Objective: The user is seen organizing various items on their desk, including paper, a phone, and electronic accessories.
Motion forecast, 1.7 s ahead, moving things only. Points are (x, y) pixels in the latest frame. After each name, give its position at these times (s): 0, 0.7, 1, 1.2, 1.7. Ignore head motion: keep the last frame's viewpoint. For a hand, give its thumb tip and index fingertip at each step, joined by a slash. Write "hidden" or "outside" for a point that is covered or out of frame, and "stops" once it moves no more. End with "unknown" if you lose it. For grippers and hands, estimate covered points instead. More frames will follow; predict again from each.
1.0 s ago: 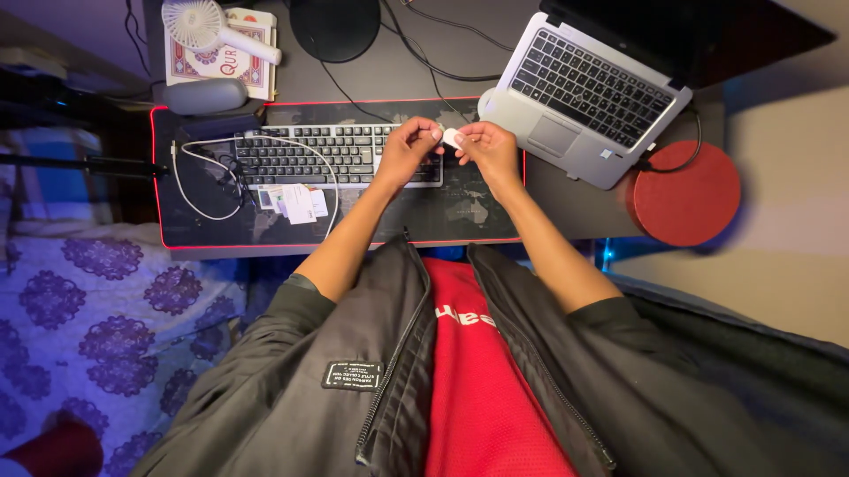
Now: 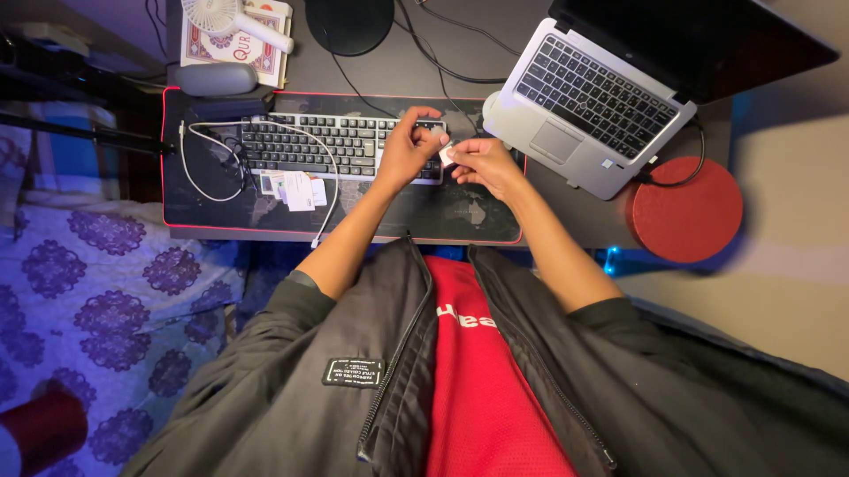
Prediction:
small white paper packet: (447, 154) (440, 155) (441, 159) (440, 156) (444, 188)
left hand: (445, 140)/(437, 119) (437, 161)/(437, 147) (441, 166)/(441, 150) (439, 163)/(437, 157) (445, 196)/(438, 177)
right hand: (451, 152)/(449, 155) (454, 145)/(447, 151) (451, 152)/(445, 157) (449, 151)/(441, 160) (448, 182)/(447, 189)

